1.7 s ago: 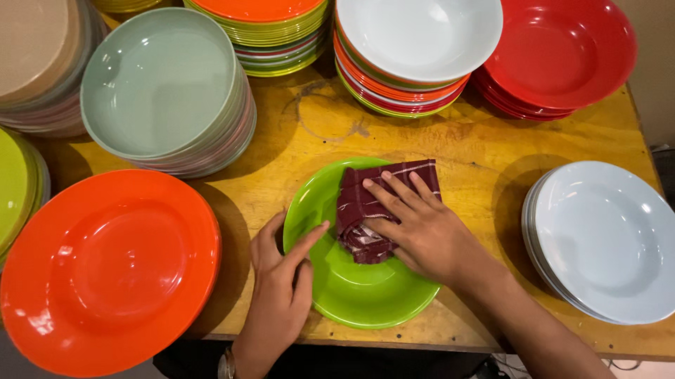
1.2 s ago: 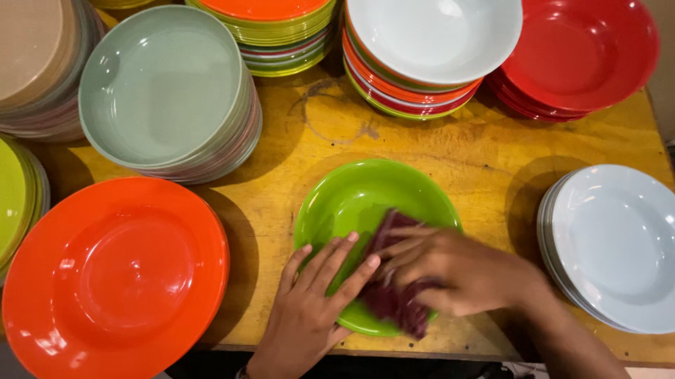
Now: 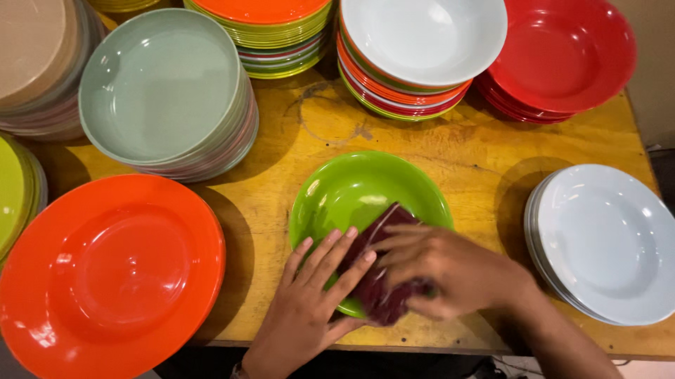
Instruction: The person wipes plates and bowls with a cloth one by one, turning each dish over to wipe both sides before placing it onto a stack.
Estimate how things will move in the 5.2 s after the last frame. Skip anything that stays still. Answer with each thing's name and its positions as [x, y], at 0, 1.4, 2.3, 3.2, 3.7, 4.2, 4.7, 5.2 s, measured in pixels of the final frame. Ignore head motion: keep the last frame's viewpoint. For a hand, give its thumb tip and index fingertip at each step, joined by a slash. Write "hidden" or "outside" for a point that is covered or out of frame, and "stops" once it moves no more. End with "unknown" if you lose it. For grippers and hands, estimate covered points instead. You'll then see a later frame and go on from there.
maroon checked cloth: [386, 263] [388, 267] [426, 221] [367, 206] [389, 259] [396, 267] [510, 296] [655, 341]
green plastic plate: [370, 234] [371, 238] [374, 232] [370, 228] [369, 234] [374, 236] [471, 233] [634, 267]
left hand: [371, 325]/[373, 254] [365, 317]/[376, 257] [365, 315]/[377, 254] [369, 316]/[375, 254] [362, 320]/[373, 253] [348, 307]/[358, 238] [398, 296]/[432, 270] [535, 305]/[584, 294]
right hand: [417, 305]/[395, 294] [416, 299]/[391, 296] [424, 272]/[401, 251] [389, 258]/[366, 241] [411, 290]/[392, 282] [402, 301]/[371, 275] [488, 347]/[467, 324] [605, 353]/[615, 342]

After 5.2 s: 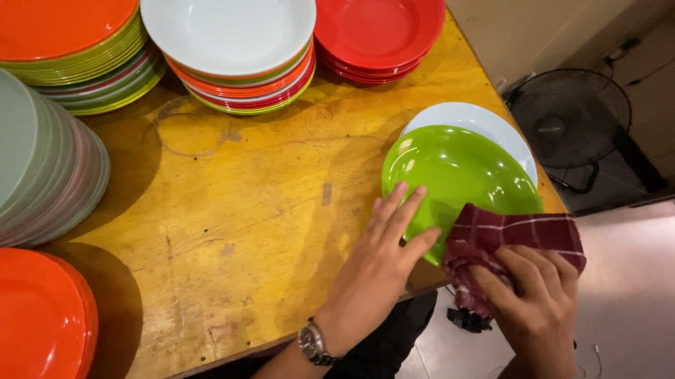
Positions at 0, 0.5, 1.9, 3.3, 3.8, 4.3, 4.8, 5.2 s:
maroon checked cloth: [506, 253] [511, 215] [253, 220] [270, 216] [279, 205] [271, 194] [290, 194] [300, 196]
green plastic plate: [460, 195] [484, 170] [454, 188] stops
orange plastic plate: [16, 326] [16, 326] [65, 323] [272, 253] [283, 254] stops
left hand: [403, 255]/[437, 232] [445, 251]/[438, 197] outside [250, 326]/[265, 301] [260, 346]/[268, 314] [266, 340]/[270, 307] stops
right hand: [477, 277]/[477, 265] [475, 239]/[492, 219] [283, 240]/[254, 219] [310, 262]/[269, 265] [310, 250]/[290, 248] [304, 240]/[285, 236] [316, 245]/[302, 225] [320, 248]/[305, 232]

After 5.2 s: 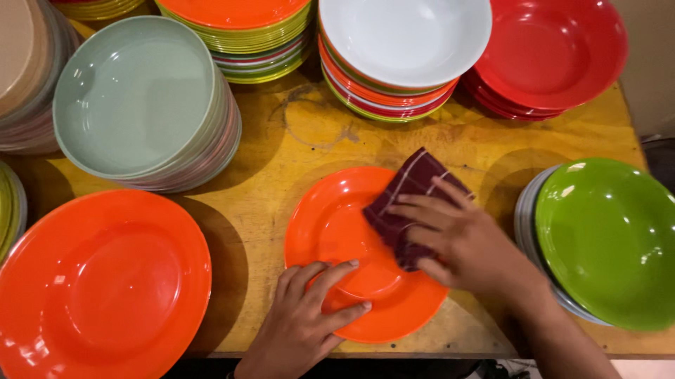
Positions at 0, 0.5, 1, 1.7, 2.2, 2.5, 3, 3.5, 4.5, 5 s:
maroon checked cloth: [416, 207] [397, 216] [383, 251] [398, 252] [359, 263] [423, 200] [424, 203] [495, 213] [488, 205] [435, 239]
orange plastic plate: [367, 254] [366, 252] [367, 258] [373, 259] [377, 257] [379, 249] [378, 248] [380, 248] [378, 214] [356, 215]
left hand: [342, 335]/[363, 307] [343, 335]/[357, 286] [345, 339]/[354, 277] [365, 351]/[365, 279] [358, 347]/[363, 277] [364, 344]/[365, 275] [363, 340]/[371, 287] [338, 322]/[362, 291] [334, 308]/[343, 271] [335, 308]/[329, 258]
right hand: [425, 265]/[413, 245] [414, 269]/[398, 248] [397, 293]/[387, 275] [410, 306]/[398, 296] [379, 295]/[360, 276] [423, 243]/[421, 222] [417, 252]/[416, 240] [532, 188]/[501, 181] [449, 248]/[465, 190] [425, 275]/[438, 271]

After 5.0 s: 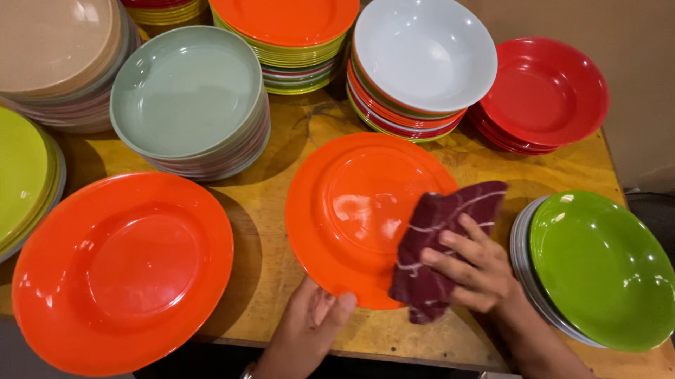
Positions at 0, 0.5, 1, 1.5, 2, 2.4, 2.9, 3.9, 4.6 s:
maroon checked cloth: [441, 247] [443, 278] [433, 270] [461, 257] [403, 301] [428, 281] [433, 305] [398, 296] [406, 300]
orange plastic plate: [371, 219] [359, 279] [333, 237] [355, 263] [348, 258] [358, 276] [360, 275] [335, 278] [349, 278]
left hand: [346, 300]/[343, 256] [330, 301]/[335, 252] [316, 291]/[327, 272] [303, 279]/[291, 245] [322, 292]/[321, 258] [322, 290]/[313, 249] [322, 311]/[323, 297] [330, 337]/[335, 327] [328, 304]/[327, 292]
right hand: [430, 280]/[442, 277] [442, 319]/[466, 312] [420, 304]/[440, 304] [461, 279]/[466, 278] [395, 356]/[409, 351] [431, 349]/[444, 333] [428, 360]/[415, 356] [405, 369]/[389, 350] [400, 355]/[377, 343]

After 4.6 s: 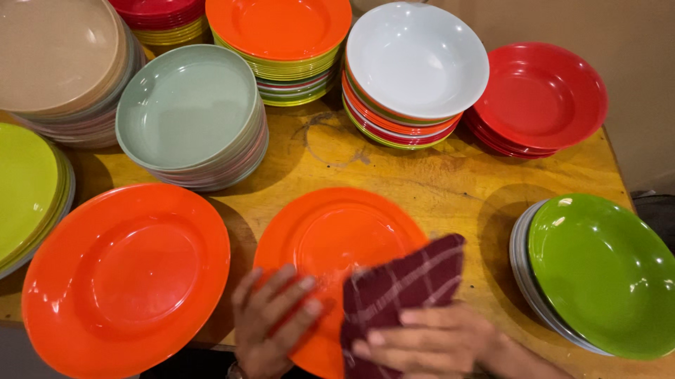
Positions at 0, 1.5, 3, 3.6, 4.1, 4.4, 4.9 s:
maroon checked cloth: [399, 303] [420, 269] [439, 217] [394, 236] [381, 254] [386, 234] [394, 272]
orange plastic plate: [341, 282] [329, 270] [351, 243] [359, 263] [358, 259] [361, 258] [361, 255]
left hand: [321, 308]/[319, 296] [311, 309]/[308, 283] [307, 261]/[304, 232] [296, 269]/[292, 225] [338, 339]/[345, 297] [330, 331]/[340, 301] [332, 327]/[353, 260]
right hand: [393, 359]/[370, 347] [412, 326]/[423, 319] [434, 257]/[450, 248] [411, 269]/[381, 258] [402, 305]/[365, 278] [397, 279]/[368, 245] [414, 318]/[399, 317]

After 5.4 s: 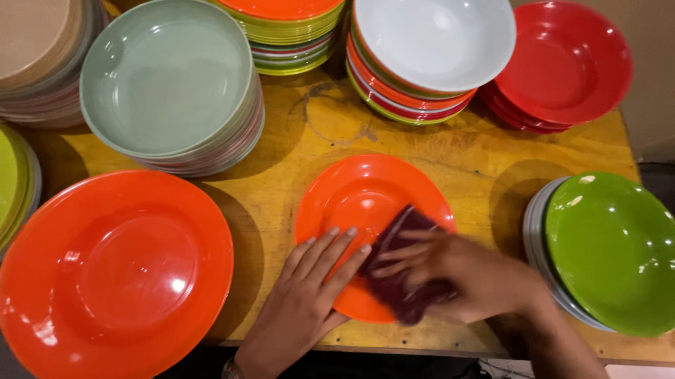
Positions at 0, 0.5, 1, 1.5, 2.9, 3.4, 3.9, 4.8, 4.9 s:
maroon checked cloth: [407, 263] [412, 271] [390, 272] [383, 221] outside [672, 350] [658, 334] [281, 264] [277, 265]
orange plastic plate: [374, 238] [378, 241] [378, 241] [386, 252] [523, 275] [595, 253] [607, 232] stops
orange plastic plate: [116, 274] [116, 274] [116, 274] [116, 274] [116, 274] [116, 274] [116, 274] [206, 235] [201, 238]
left hand: [351, 319]/[365, 244] [348, 322]/[366, 247] [350, 322]/[366, 247] [345, 332]/[366, 296] [479, 337]/[506, 327] [548, 303]/[584, 288] [571, 346]/[590, 279] [232, 344]/[232, 313] [225, 347]/[227, 321]
right hand: [432, 313]/[412, 300] [437, 326]/[417, 308] [423, 324]/[387, 307] [394, 265]/[378, 249] outside [628, 343]/[636, 372] [609, 340]/[636, 343] [295, 323]/[271, 305] [289, 319]/[268, 306]

